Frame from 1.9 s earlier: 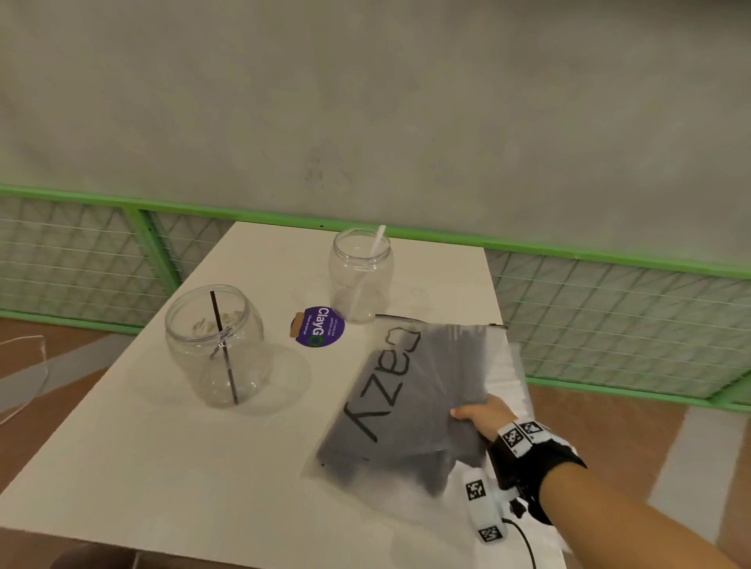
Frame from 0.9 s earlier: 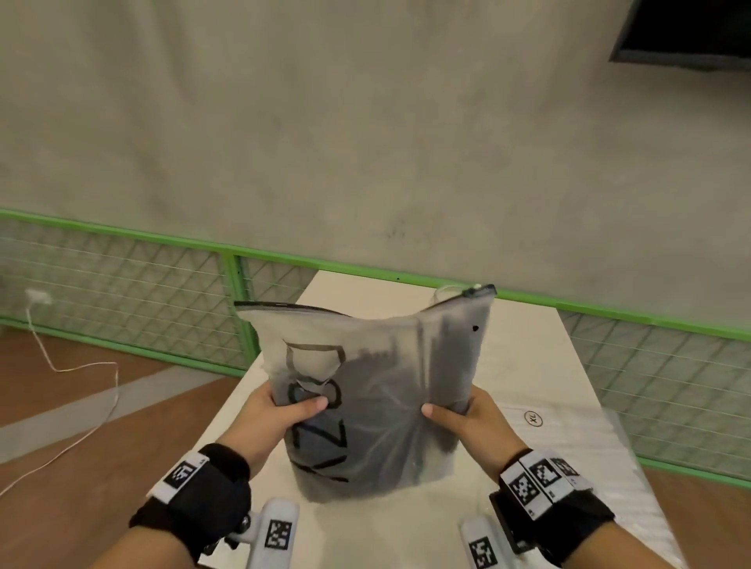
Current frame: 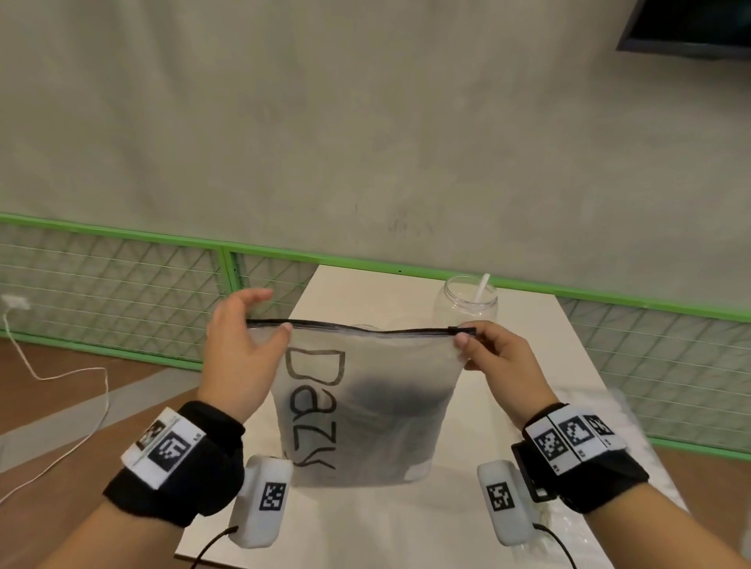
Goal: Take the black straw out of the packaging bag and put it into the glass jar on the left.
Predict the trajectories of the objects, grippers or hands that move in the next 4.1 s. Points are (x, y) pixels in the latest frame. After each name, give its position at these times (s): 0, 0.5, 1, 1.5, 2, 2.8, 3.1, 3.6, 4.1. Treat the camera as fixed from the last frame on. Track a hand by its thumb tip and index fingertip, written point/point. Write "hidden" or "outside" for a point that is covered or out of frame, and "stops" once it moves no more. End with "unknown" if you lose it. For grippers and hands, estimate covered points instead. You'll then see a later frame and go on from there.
frosted zip bag of black straws: (364, 402) (405, 416) (378, 404) (383, 408) (392, 418) (409, 423) (409, 423) (390, 442) (394, 451)
left hand: (287, 322)/(276, 294) (453, 324)/(449, 317) (282, 322)/(291, 315) (347, 343)/(352, 341) (340, 381)/(352, 387) (386, 449)/(398, 424) (406, 443)/(399, 419) (347, 439)/(363, 443) (331, 459)/(353, 458)
right hand: (457, 335)/(451, 332) (460, 332)/(457, 336) (489, 326)/(487, 334) (480, 324)/(482, 318) (468, 385)/(464, 378) (434, 455)/(446, 422) (440, 424)/(446, 413) (453, 427)/(448, 433) (439, 462)/(451, 463)

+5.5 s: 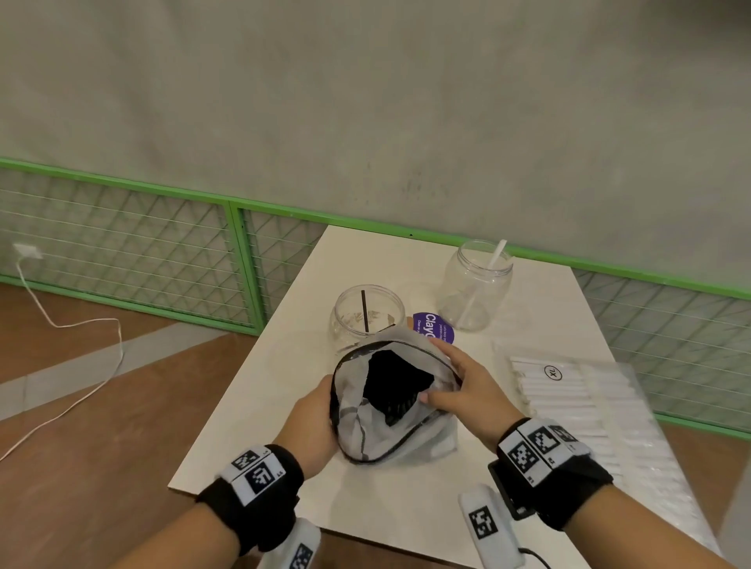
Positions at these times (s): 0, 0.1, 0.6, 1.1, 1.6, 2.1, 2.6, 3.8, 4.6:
frosted zip bag of black straws: (393, 397) (392, 399) (412, 401) (402, 402) (406, 404) (406, 402) (399, 405) (389, 406) (390, 411)
left hand: (359, 410)/(352, 391) (346, 416)/(343, 374) (417, 444)/(407, 334) (402, 415)/(385, 355) (403, 403)/(402, 370) (415, 409)/(394, 381) (432, 391)/(413, 365) (350, 382)/(377, 361) (332, 403)/(373, 380)
right hand: (422, 400)/(422, 342) (427, 396)/(426, 345) (428, 396)/(422, 369) (440, 384)/(425, 365) (454, 393)/(446, 385) (412, 402)/(429, 348) (421, 407)/(431, 361) (423, 398)/(428, 377) (429, 393)/(452, 403)

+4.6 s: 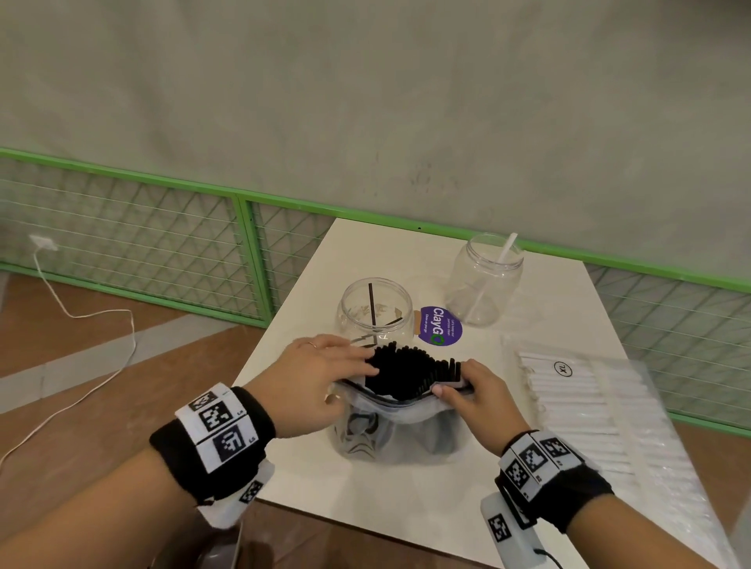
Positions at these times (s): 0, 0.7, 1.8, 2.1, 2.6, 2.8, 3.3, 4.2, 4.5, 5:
frosted zip bag of black straws: (397, 405) (396, 403) (390, 401) (383, 405) (383, 400) (382, 399) (372, 406) (379, 411) (374, 413) (371, 418)
left hand: (338, 396)/(379, 373) (336, 399)/(340, 385) (348, 409)/(357, 416) (345, 403)/(334, 403) (336, 391)/(331, 391) (333, 381)/(319, 391) (314, 408)/(322, 402) (331, 372)/(332, 380) (352, 356)/(360, 357) (358, 369)/(352, 377)
right hand: (436, 387)/(459, 397) (430, 395)/(457, 404) (424, 395)/(443, 399) (419, 401)/(437, 403) (416, 404)/(436, 408) (415, 404)/(435, 407) (406, 409)/(416, 403) (419, 408)/(425, 396) (416, 409)/(421, 399) (416, 404)/(424, 392)

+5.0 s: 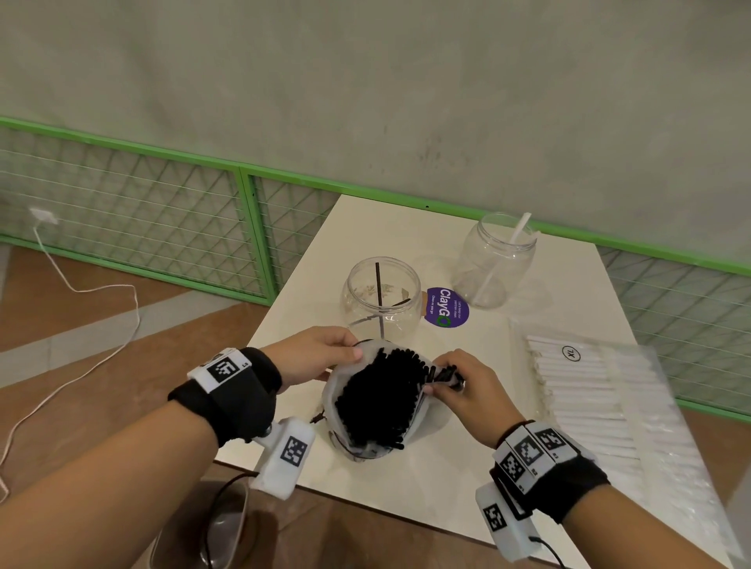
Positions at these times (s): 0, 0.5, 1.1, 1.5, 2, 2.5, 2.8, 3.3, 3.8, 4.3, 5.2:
frosted zip bag of black straws: (378, 400) (374, 399) (349, 371) (364, 379) (364, 375) (361, 385) (374, 377) (378, 379) (369, 371) (365, 374) (352, 382)
bunch of black straws: hidden hidden hidden hidden hidden (391, 355) (421, 334) (461, 269) (404, 239) (370, 278) (370, 278)
left hand: (365, 351)/(359, 359) (345, 339)/(340, 305) (333, 364)/(317, 307) (377, 399)/(362, 311) (359, 373)/(366, 322) (371, 379)/(379, 327) (372, 364)/(373, 328) (370, 359)/(375, 324) (363, 364)/(363, 322) (359, 364)/(363, 322) (347, 361)/(356, 321)
right hand: (423, 387)/(432, 375) (423, 378)/(427, 366) (398, 358)/(399, 351) (385, 373)/(387, 364) (358, 385)/(372, 327) (365, 369)/(379, 358) (404, 324)/(407, 320) (452, 229)/(456, 221) (407, 209)/(406, 206) (412, 246)/(427, 230) (360, 362)/(361, 344)

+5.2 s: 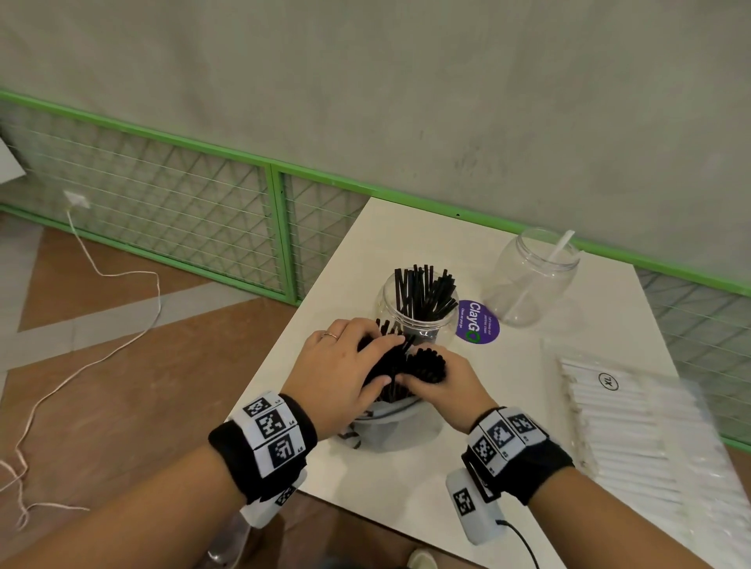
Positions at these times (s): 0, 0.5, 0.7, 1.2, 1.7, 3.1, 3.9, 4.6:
frosted zip bag of black straws: (390, 401) (387, 396) (378, 390) (354, 385) (363, 385) (353, 381) (353, 381) (344, 389)
bunch of black straws: (425, 366) (429, 364) (431, 364) (380, 358) (437, 319) (412, 292) (414, 295) hidden
left hand: (386, 378)/(396, 336) (395, 392)/(390, 325) (369, 413)/(328, 305) (371, 416)/(319, 322) (338, 386)/(321, 347) (316, 384)/(304, 351) (316, 385)/(309, 355) (316, 394)/(309, 367)
right hand: (397, 379)/(400, 361) (403, 380)/(410, 366) (405, 378)/(412, 354) (363, 371)/(361, 350) (426, 295)/(413, 301) (393, 281)/(432, 240) (406, 272)/(411, 263) (347, 383)/(358, 339)

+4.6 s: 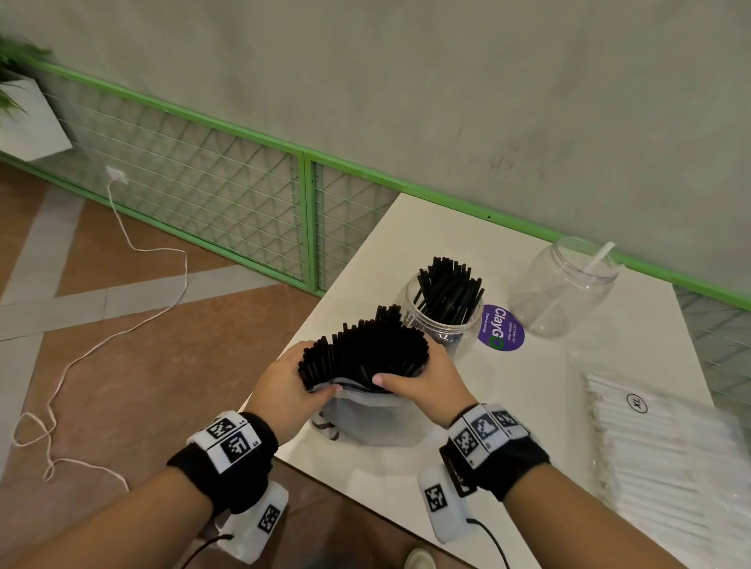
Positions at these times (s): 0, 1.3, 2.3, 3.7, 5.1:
bunch of black straws: (405, 353) (444, 316) (442, 292) (438, 294) hidden
right hand: (370, 377)/(385, 334) (429, 285)/(432, 290) (439, 263)/(468, 242) (429, 278)/(438, 258) (382, 341)/(388, 344)

